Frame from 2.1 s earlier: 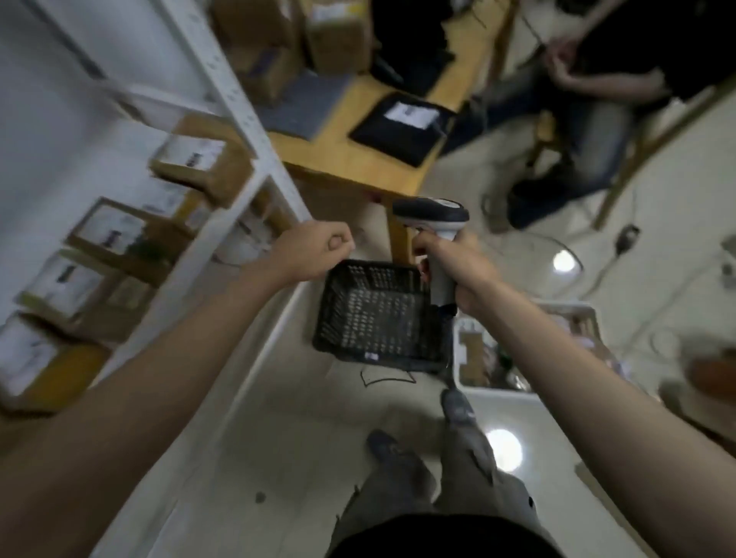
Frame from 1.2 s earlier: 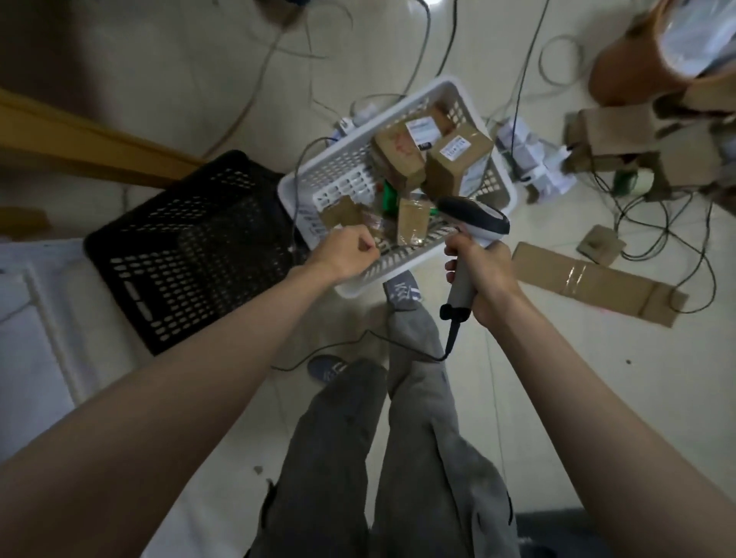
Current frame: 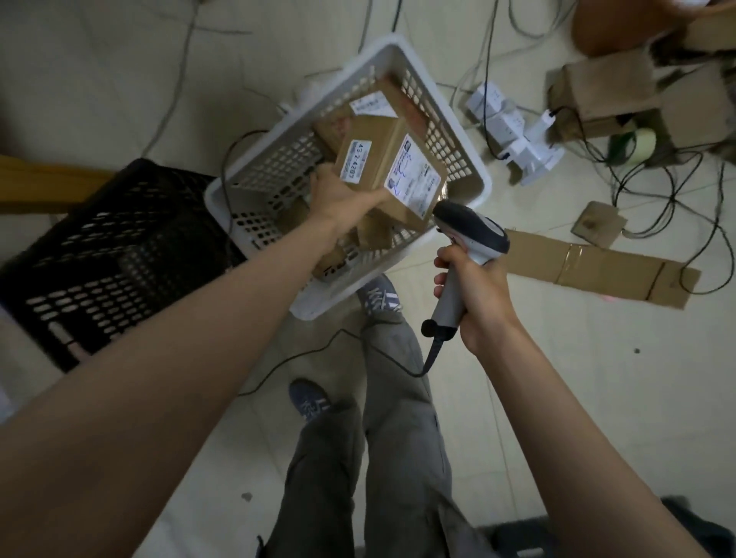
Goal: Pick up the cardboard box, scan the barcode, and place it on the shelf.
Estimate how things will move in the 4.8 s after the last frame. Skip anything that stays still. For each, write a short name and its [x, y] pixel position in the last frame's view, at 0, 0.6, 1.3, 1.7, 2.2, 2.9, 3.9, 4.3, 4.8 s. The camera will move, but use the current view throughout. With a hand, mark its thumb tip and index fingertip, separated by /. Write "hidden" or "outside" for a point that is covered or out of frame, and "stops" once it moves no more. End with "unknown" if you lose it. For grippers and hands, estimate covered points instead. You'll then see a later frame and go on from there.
handheld barcode scanner: [465, 255] outside hidden hidden hidden hidden hidden hidden hidden
cardboard box with two white labels: [391, 170] outside hidden hidden hidden hidden hidden hidden hidden
left hand: [393, 193]/[356, 172] outside unknown
right hand: [440, 254]/[444, 249] outside/[85, 554] unknown

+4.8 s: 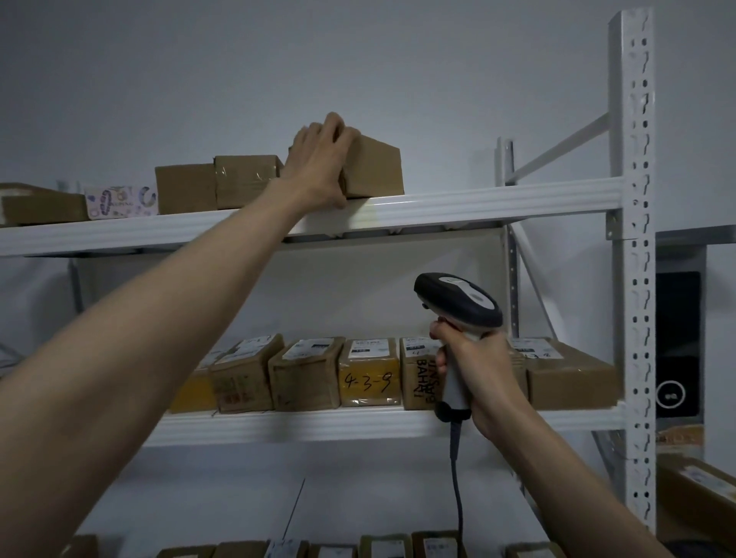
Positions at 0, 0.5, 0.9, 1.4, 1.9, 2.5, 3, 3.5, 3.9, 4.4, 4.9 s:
handheld barcode scanner: [459, 327] [459, 349] [498, 383] outside outside hidden hidden hidden hidden hidden hidden
cardboard box with two white labels: [354, 167] [311, 172] [311, 181] stops
left hand: [340, 204]/[349, 137] [355, 179]/[356, 158] [405, 209]/[402, 191] [522, 528]/[517, 535] outside unknown
right hand: [431, 327]/[432, 328] [435, 349]/[434, 355] [470, 383]/[469, 382] outside outside unknown

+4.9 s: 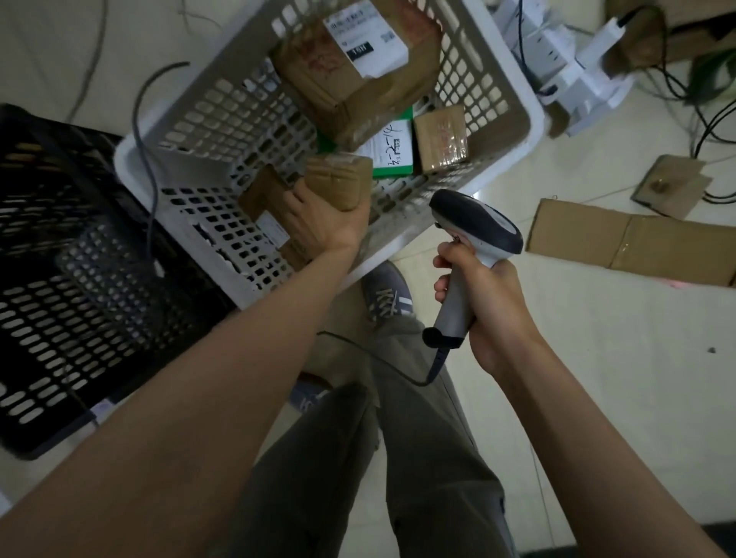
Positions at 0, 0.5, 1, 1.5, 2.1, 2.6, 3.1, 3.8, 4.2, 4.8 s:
handheld barcode scanner: [470, 251] [336, 375] hidden hidden hidden hidden hidden hidden hidden hidden
small taped cardboard box: [338, 184] [158, 288] hidden hidden hidden hidden hidden hidden hidden hidden
left hand: [371, 197]/[307, 184] [133, 296]/[95, 279] unknown
right hand: [441, 252]/[439, 252] [285, 382]/[282, 399] unknown

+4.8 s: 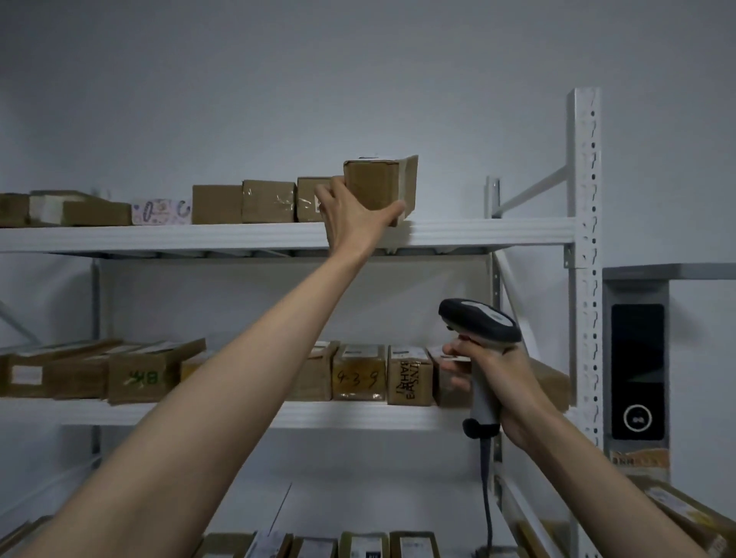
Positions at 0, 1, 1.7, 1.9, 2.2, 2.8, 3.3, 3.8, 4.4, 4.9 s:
handheld barcode scanner: [481, 349] [481, 348] [511, 381] [542, 430] outside hidden hidden hidden hidden hidden
left hand: [404, 203]/[352, 187] [399, 204]/[364, 184] [427, 241]/[408, 226] [454, 317]/[444, 308] [535, 514]/[530, 518] outside unknown
right hand: [451, 345]/[451, 339] [455, 344]/[452, 344] [483, 374]/[480, 371] [510, 419]/[505, 420] outside outside unknown

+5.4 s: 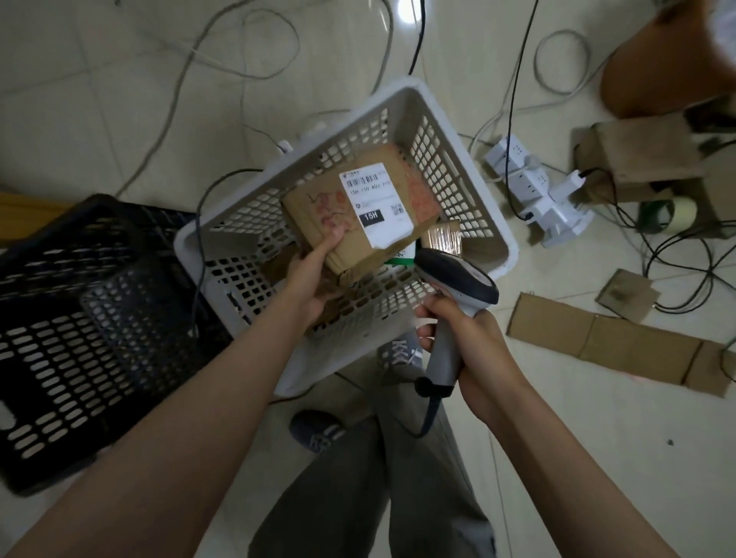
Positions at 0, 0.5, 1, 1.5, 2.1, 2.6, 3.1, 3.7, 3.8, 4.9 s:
handheld barcode scanner: [453, 305] outside hidden hidden hidden hidden hidden hidden hidden hidden
cardboard box with red markings: [362, 213] [60, 367] hidden hidden hidden hidden hidden hidden hidden hidden
left hand: [345, 233]/[332, 243] outside/[33, 393] unknown
right hand: [430, 304]/[421, 308] outside unknown

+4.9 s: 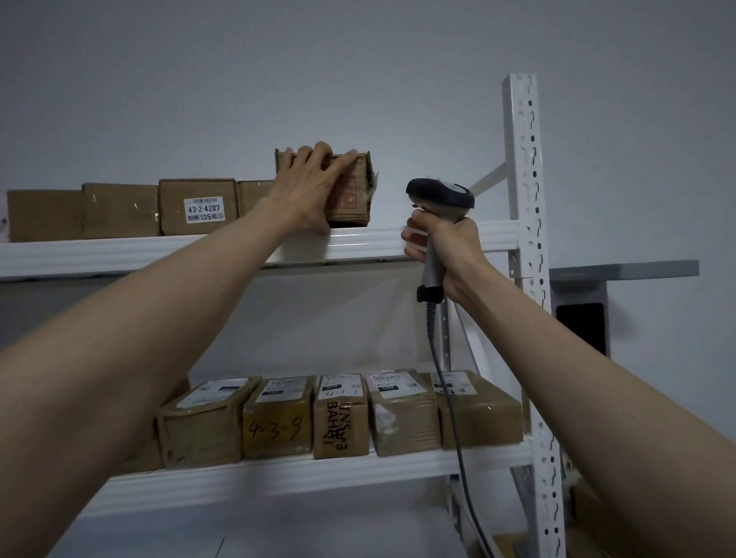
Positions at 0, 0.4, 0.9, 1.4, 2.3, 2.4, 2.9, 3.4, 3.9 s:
handheld barcode scanner: [438, 222] [439, 232] [480, 335] outside hidden hidden hidden hidden hidden
cardboard box with red markings: [327, 188] [331, 190] [332, 204] hidden hidden hidden hidden hidden hidden
left hand: [328, 229]/[351, 151] [339, 237]/[350, 149] [407, 336]/[399, 304] outside unknown
right hand: [414, 218]/[413, 215] [413, 230]/[411, 228] [447, 331]/[446, 334] outside unknown

